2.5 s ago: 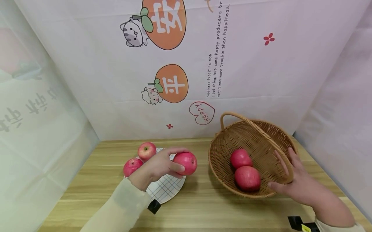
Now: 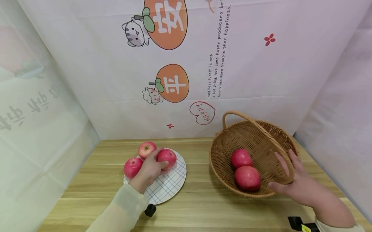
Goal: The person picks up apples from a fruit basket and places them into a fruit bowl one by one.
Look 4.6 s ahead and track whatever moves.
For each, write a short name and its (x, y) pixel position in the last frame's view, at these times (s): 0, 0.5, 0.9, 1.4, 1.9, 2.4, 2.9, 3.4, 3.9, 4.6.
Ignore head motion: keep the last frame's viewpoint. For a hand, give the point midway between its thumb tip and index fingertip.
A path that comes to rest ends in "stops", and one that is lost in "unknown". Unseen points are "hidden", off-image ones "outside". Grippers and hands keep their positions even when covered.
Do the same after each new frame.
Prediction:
left hand: (170, 155) (167, 158) (168, 155) (170, 153) (177, 150) (194, 151) (216, 155) (236, 157) (246, 160) (250, 163)

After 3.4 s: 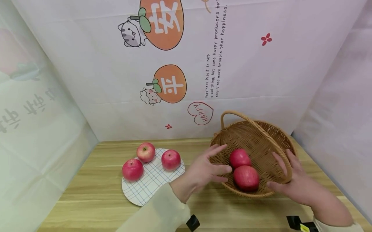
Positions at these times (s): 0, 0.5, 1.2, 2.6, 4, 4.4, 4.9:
red and yellow apple: (246, 178) (246, 178) (246, 178) (247, 178) (249, 180) (244, 175) (239, 173)
left hand: (234, 157) (245, 160) (248, 163) (257, 173) (258, 178) (253, 172) (247, 169)

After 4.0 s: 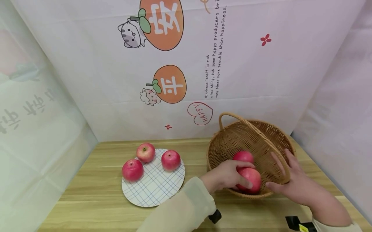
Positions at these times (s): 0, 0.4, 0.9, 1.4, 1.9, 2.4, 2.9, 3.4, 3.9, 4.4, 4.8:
red and yellow apple: (249, 180) (244, 175) (239, 173) (229, 168) (218, 167) (203, 168) (179, 175) (162, 180) (154, 185) (151, 187) (150, 191)
left hand: (258, 178) (253, 172) (246, 169) (236, 164) (225, 163) (210, 164) (185, 172) (167, 177) (160, 181) (156, 183) (155, 186)

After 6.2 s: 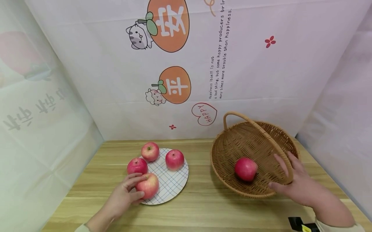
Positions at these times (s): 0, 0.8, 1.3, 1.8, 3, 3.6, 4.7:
left hand: (150, 185) (149, 185) (145, 181) (165, 167) (241, 170) (252, 170) (256, 171)

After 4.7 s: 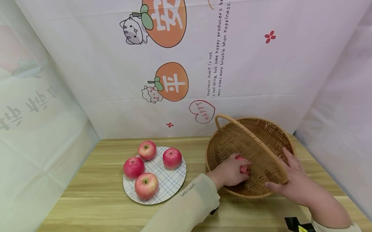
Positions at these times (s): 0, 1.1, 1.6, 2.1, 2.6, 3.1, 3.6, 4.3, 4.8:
red apple with stem: (242, 167) (240, 164) (237, 162) (220, 158) (202, 163) (188, 176) (180, 175) (176, 174) (174, 174)
wicker basket with handle: (250, 158) (252, 158) (255, 158) stops
left hand: (255, 169) (250, 162) (245, 158) (228, 153) (207, 156) (193, 168) (184, 166) (180, 167) (175, 168)

